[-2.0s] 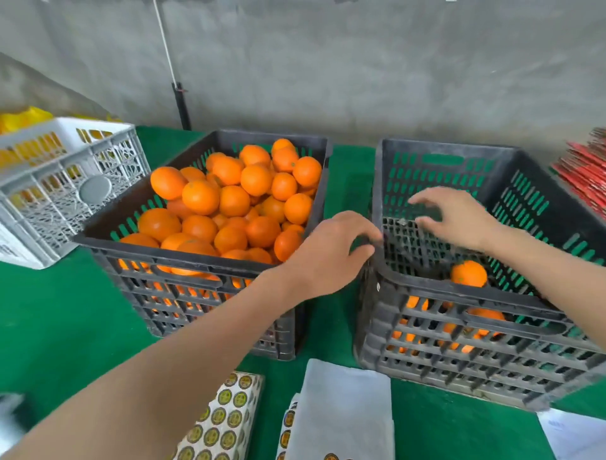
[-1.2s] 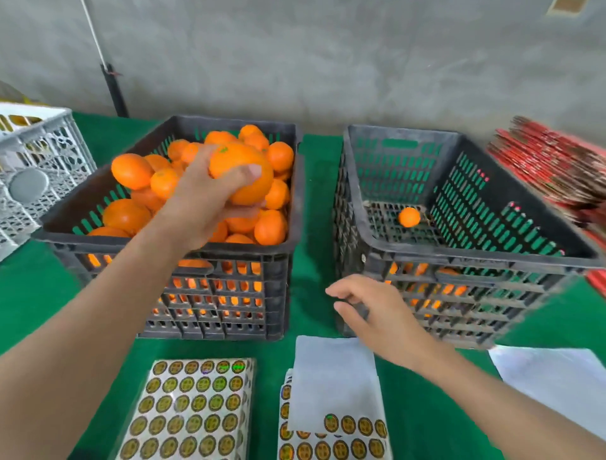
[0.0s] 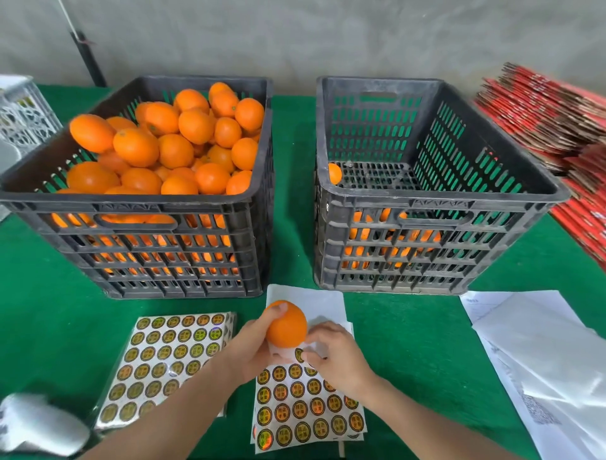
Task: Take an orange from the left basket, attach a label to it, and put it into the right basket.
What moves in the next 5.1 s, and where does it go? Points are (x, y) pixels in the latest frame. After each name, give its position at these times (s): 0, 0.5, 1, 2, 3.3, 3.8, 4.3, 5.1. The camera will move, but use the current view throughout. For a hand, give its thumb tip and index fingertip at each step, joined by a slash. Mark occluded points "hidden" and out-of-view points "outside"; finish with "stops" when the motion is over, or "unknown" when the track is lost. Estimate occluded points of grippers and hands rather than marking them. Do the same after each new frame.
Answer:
orange: (286, 324) (286, 320) (287, 341) (294, 317) (363, 202) (357, 191) (351, 179) (351, 179)
orange: hidden hidden hidden hidden hidden hidden (186, 119) (290, 321)
round gold sticker: (301, 355) (304, 350) (322, 346) (306, 317) (359, 196) hidden hidden hidden
left hand: (289, 309)/(291, 316) (287, 299)/(292, 314) (306, 339)/(290, 325) (300, 295)/(303, 296) (244, 174)/(246, 173) unknown
right hand: (302, 344)/(302, 334) (308, 351)/(304, 345) (323, 346)/(319, 347) (300, 315)/(304, 317) (373, 207)/(343, 194) (303, 148)/(294, 137) (319, 218)/(307, 213) (339, 307)/(335, 299)

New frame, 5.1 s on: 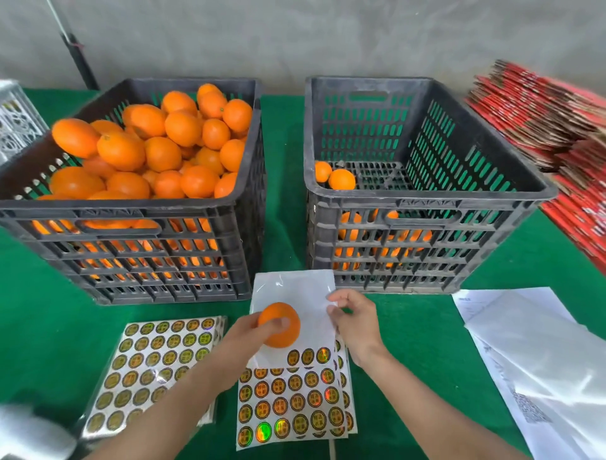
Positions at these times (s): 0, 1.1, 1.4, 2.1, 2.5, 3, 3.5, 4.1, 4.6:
orange: (279, 324) (268, 283) (267, 282) (289, 276) (292, 271) (293, 274) (296, 283) (384, 171) (360, 209)
round gold sticker: (323, 355) (325, 340) (343, 302) (305, 232) (310, 229) (304, 271) (304, 281) (380, 161) hidden
round gold sticker: (308, 357) (307, 351) (323, 340) (334, 375) (341, 359) (353, 340) (334, 375) hidden hidden
round gold sticker: (294, 358) (288, 363) (305, 353) (314, 382) (321, 366) (341, 351) (316, 385) hidden hidden
white sticker backing sheet: (296, 316) (266, 345) (286, 339) (292, 357) (298, 348) (303, 347) (291, 365) (254, 323) (254, 323)
left hand: (295, 321)/(277, 311) (285, 281)/(279, 288) (285, 280)/(283, 281) (293, 251)/(310, 266) (293, 262)/(306, 276) (302, 278)/(309, 273) (298, 276)/(314, 283) (273, 228)/(277, 231) (204, 179)/(209, 167)
right hand: (329, 309)/(325, 301) (321, 339)/(316, 331) (342, 307)/(347, 300) (278, 285)/(304, 227) (296, 264)/(309, 229) (302, 267)/(303, 265) (278, 321)/(275, 255) (392, 183)/(372, 160) (368, 212)/(341, 190)

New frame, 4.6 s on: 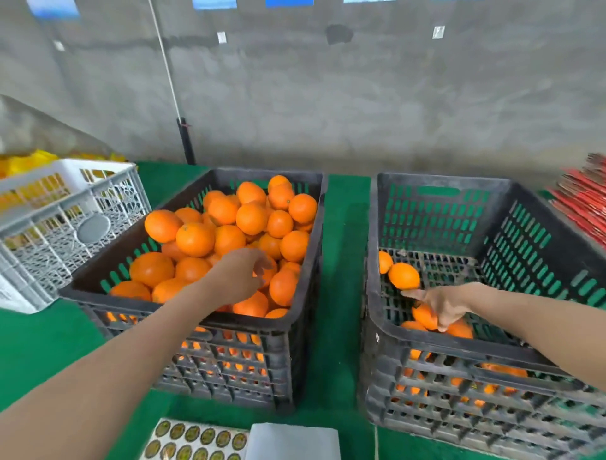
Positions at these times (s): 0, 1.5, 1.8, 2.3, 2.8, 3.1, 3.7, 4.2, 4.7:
orange: (266, 272) (295, 457) (296, 433) (303, 439) (306, 438) (316, 457) outside outside (432, 249)
round gold sticker: hidden outside outside outside outside outside (359, 445) outside (443, 240)
white sticker backing sheet: (294, 444) outside outside outside outside outside stops
left hand: (263, 278)/(269, 264) outside/(297, 402) (311, 436)/(311, 414) (321, 444)/(319, 424) (327, 443)/(317, 425) outside/(335, 424) outside/(352, 412) outside/(357, 419) (277, 271)/(278, 267)
right hand: (438, 326)/(405, 291) (313, 434)/(326, 454) outside/(351, 416) outside outside outside (360, 450)/outside outside/(375, 406) (424, 271)/(425, 219)

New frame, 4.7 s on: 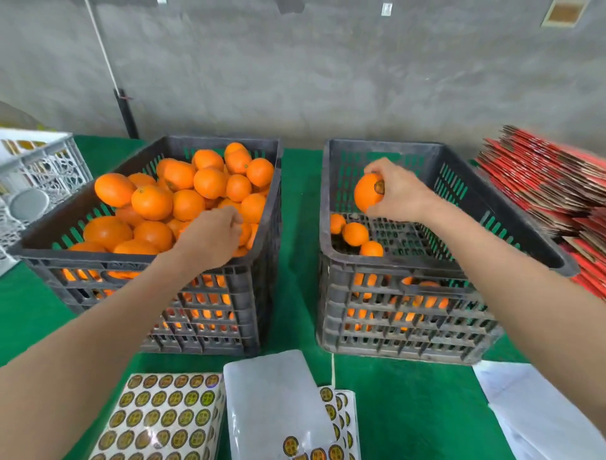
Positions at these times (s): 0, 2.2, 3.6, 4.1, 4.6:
orange: (370, 193) (378, 256) stops
round gold sticker: (291, 446) hidden (303, 413) (295, 421) (299, 426)
white sticker backing sheet: (275, 408) (275, 408) (307, 372) (305, 388) (307, 384)

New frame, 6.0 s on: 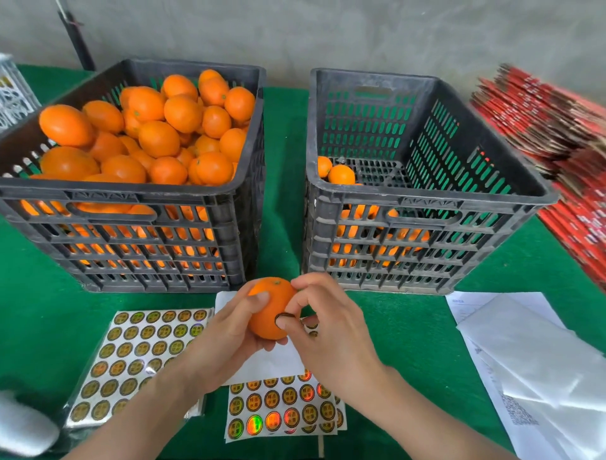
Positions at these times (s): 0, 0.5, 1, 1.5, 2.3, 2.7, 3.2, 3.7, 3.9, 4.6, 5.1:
orange: (273, 307) (358, 132) (388, 193) (364, 174) stops
round gold sticker: (284, 321) (369, 149) (382, 190) (378, 183) (372, 172) stops
white sticker backing sheet: (265, 356) (265, 356) (265, 356) (265, 356) (289, 315) (467, 363) (474, 365) (474, 365) (474, 365) hidden hidden
full sheet of gold stickers: (281, 403) (281, 403) (281, 403) (281, 403) (281, 403) (281, 403) (281, 403) (288, 357) (290, 355) (264, 333) hidden
left hand: (275, 294)/(285, 285) (321, 80)/(347, 106) (347, 170)/(350, 156) (345, 148)/(348, 137) (248, 328)/(249, 301) (275, 360)/(267, 308) (280, 360)/(280, 310) (282, 323)/(278, 306) (261, 331)/(263, 318) (153, 141)/(157, 122) (206, 134)/(180, 88)
right hand: (272, 317)/(280, 308) (343, 155)/(368, 86) (394, 191)/(376, 173) (370, 108)/(367, 119) (305, 308)/(303, 285) (486, 360)/(494, 341) (382, 336)/(389, 312) (316, 325)/(323, 324) (316, 319)/(320, 310) (191, 136)/(183, 129) (181, 173)/(177, 123)

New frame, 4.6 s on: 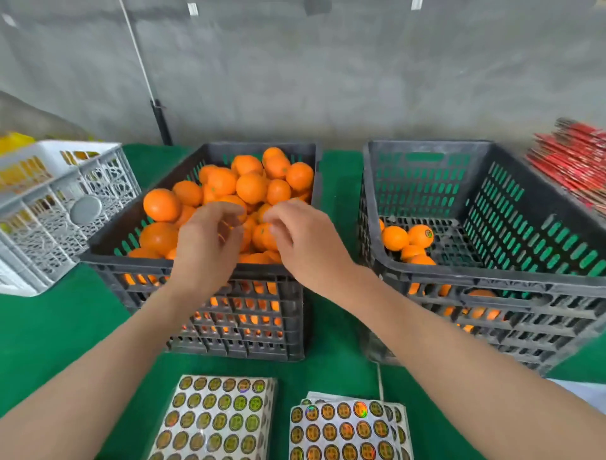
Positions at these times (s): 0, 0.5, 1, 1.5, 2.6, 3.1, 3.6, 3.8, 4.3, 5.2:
orange: hidden hidden hidden hidden (243, 225) (227, 250) (227, 250) (227, 250) (227, 250) hidden
orange: hidden hidden hidden hidden (217, 264) (201, 278) hidden hidden hidden hidden
orange: hidden hidden hidden hidden (232, 193) (232, 193) (235, 194) (232, 180) hidden hidden
orange: hidden hidden hidden hidden (207, 184) (207, 184) (214, 193) (214, 195) (216, 186) (221, 224)
orange: hidden hidden hidden hidden (267, 151) (267, 151) (267, 151) (267, 151) (268, 156) (241, 186)
left hand: (237, 225)/(242, 209) (271, 205)/(251, 166) (265, 196)/(246, 176) (271, 167)/(252, 154) (233, 235)/(223, 238) (188, 213)/(191, 197) (205, 198)/(206, 178) (213, 209)/(206, 176) (223, 195)/(209, 173) (219, 232)/(225, 212)
right hand: (272, 223)/(265, 217) (253, 247)/(252, 203) (254, 241)/(256, 203) (273, 167)/(277, 148) (229, 215)/(238, 203) (236, 203)/(249, 186) (235, 205)/(234, 187) (232, 192)/(224, 174) (278, 175)/(272, 146) (244, 187)/(242, 173)

